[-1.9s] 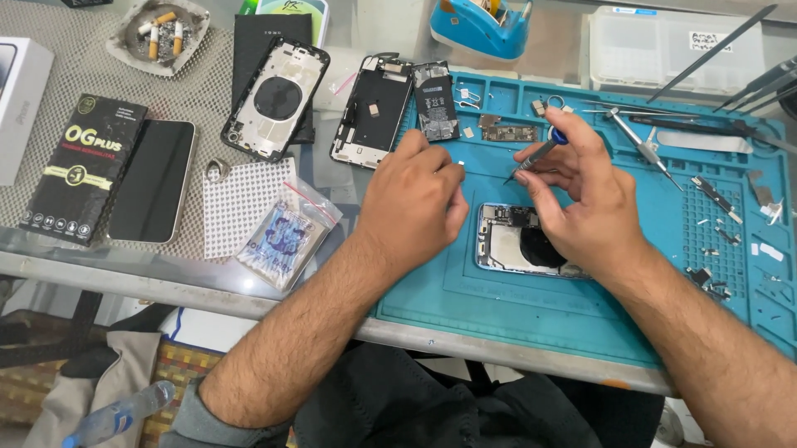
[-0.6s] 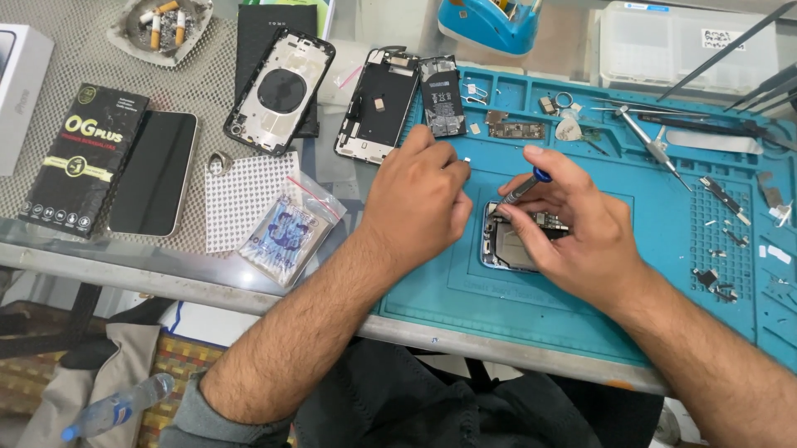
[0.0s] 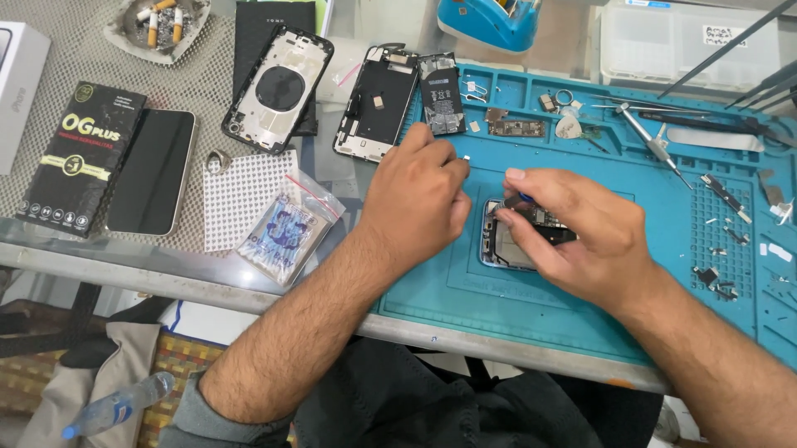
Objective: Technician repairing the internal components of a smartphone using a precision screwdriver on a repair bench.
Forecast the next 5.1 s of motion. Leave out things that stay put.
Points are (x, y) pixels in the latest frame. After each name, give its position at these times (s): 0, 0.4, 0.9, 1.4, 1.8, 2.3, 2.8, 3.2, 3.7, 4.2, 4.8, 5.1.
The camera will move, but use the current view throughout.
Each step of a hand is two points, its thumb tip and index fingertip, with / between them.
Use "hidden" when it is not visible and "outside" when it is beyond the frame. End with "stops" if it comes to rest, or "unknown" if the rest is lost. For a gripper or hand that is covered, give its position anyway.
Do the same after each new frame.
blue-capped precision screwdriver: (514, 202) (520, 204) (524, 202) (523, 198) (527, 203) (519, 204) (598, 154) (554, 207) (626, 178) (599, 212) (633, 237) (623, 240)
opened blue iPhone housing: (542, 235) (542, 235) (542, 235) (542, 235) (542, 235) (542, 235) (542, 235) (556, 238) (545, 219) (498, 223) (519, 238) (512, 235)
left hand: (454, 192)/(444, 191) (453, 191)/(446, 190) (451, 189)/(443, 192) (452, 190)/(447, 189) (452, 190)/(446, 191) (455, 191)/(450, 190) (506, 289)/(492, 195) (493, 277)/(502, 194) (511, 212)/(524, 147) (532, 204)/(531, 186) (545, 235)/(537, 217) (535, 234)/(527, 212)
right hand: (501, 211)/(509, 177) (506, 214)/(514, 183) (503, 215)/(516, 177) (510, 207)/(519, 173) (500, 216)/(519, 179) (501, 215)/(512, 182) (606, 171)/(589, 160) (533, 256)/(535, 202) (573, 197)/(556, 192) (537, 216)/(543, 192) (566, 214)/(552, 192) (550, 213)/(548, 188)

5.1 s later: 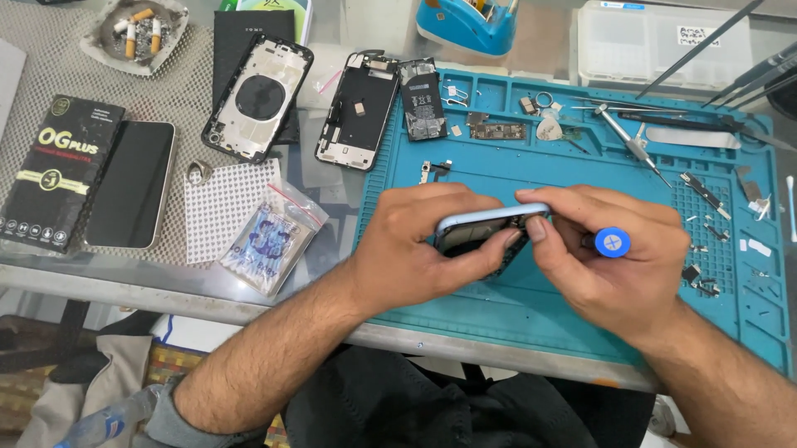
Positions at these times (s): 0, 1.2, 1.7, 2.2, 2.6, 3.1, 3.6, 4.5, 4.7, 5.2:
blue-capped precision screwdriver: (599, 241) (597, 233) (593, 227) (594, 220) (593, 198) (615, 196) (608, 198) (604, 203) (602, 206) (599, 200)
left hand: (512, 238)/(504, 216) (512, 234)/(503, 212) (507, 222)/(497, 200) (493, 225)/(495, 193) (464, 211)/(522, 166) (476, 212)/(519, 225) (473, 207)/(531, 233) (472, 207)/(523, 238) (472, 208)/(517, 244) (456, 172)/(529, 197)
right hand: (528, 216)/(525, 192) (533, 208)/(521, 188) (538, 208)/(521, 176) (533, 195)/(529, 175) (537, 181)/(523, 164) (547, 185)/(531, 168) (554, 186)/(527, 174) (541, 189)/(526, 169) (536, 192)/(525, 172) (542, 184)/(525, 158)

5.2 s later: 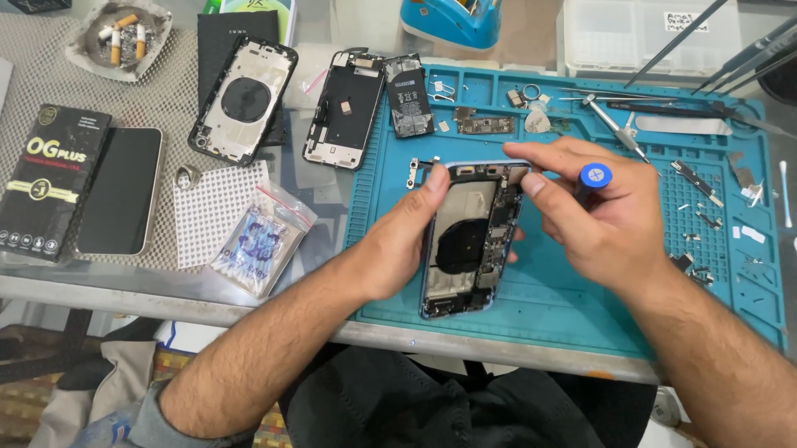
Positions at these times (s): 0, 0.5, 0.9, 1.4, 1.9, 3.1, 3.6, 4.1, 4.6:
blue-capped precision screwdriver: (585, 190) (584, 178) (581, 180) (575, 178) (568, 173) (571, 172) (606, 194) stops
left hand: (439, 167)/(515, 190) (437, 159)/(504, 166) (441, 163)/(507, 176) (443, 162)/(511, 180) (440, 160)/(516, 198) (464, 187)/(514, 231) (431, 164)/(500, 210) (434, 169)/(505, 220) (435, 168)/(508, 217)
right hand: (528, 177)/(511, 151) (526, 169)/(508, 154) (516, 181)/(506, 162) (515, 182)/(503, 163) (507, 186)/(496, 164) (508, 191)/(497, 162) (544, 197)/(525, 162) (532, 187)/(523, 164) (544, 191)/(524, 166)

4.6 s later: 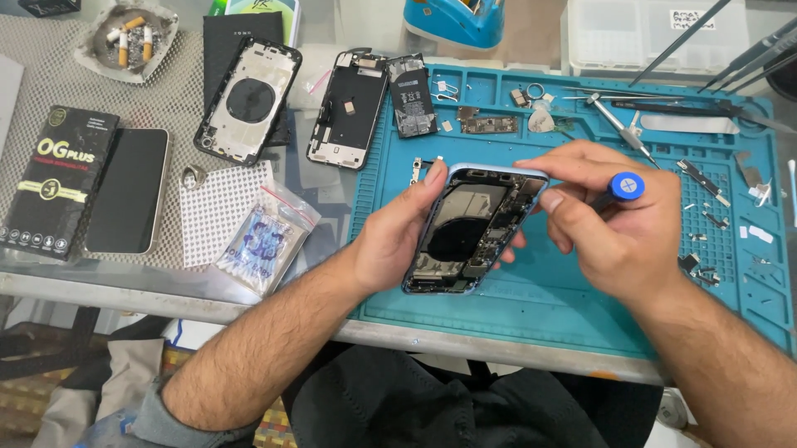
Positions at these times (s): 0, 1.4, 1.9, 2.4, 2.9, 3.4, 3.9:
blue-capped precision screwdriver: (610, 197) (605, 182) (589, 208) (566, 219) (565, 214) (558, 205) (557, 204)
opened blue iPhone housing: (472, 230) (473, 233) (487, 229) (487, 224) (490, 218) stops
left hand: (438, 168)/(510, 217) (436, 153)/(520, 180) (469, 208)/(506, 167) (475, 219)/(500, 160) (492, 245)/(491, 161) (501, 236)/(488, 154) (503, 238)/(487, 151)
right hand: (547, 191)/(527, 166) (542, 171)/(523, 154) (508, 237)/(525, 148) (481, 273)/(513, 145) (485, 270)/(514, 151) (489, 262)/(504, 147) (487, 263)/(489, 146)

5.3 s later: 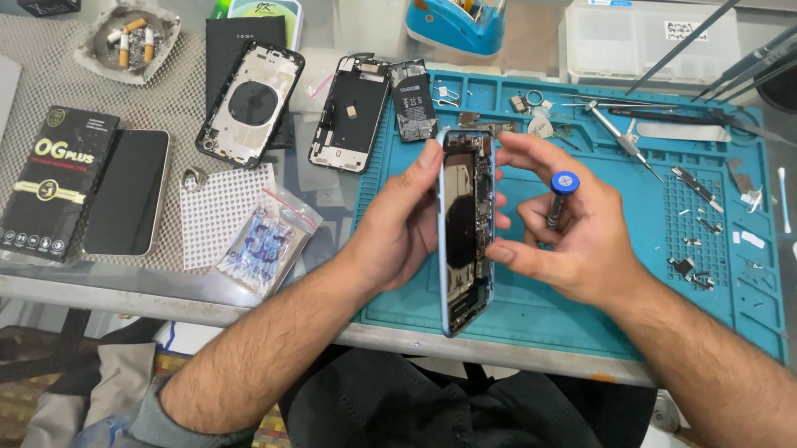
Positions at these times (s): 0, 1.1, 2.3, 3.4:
blue-capped precision screwdriver: (558, 205) (593, 196) (615, 209) (623, 169)
opened blue iPhone housing: (467, 229) (512, 249) (499, 237) (451, 230)
left hand: (430, 146)/(496, 166) (497, 239)/(488, 200) (480, 220)/(470, 203) (449, 185)/(525, 197)
right hand: (490, 246)/(508, 137) (568, 284)/(520, 188) (550, 256)/(526, 180) (557, 171)/(545, 147)

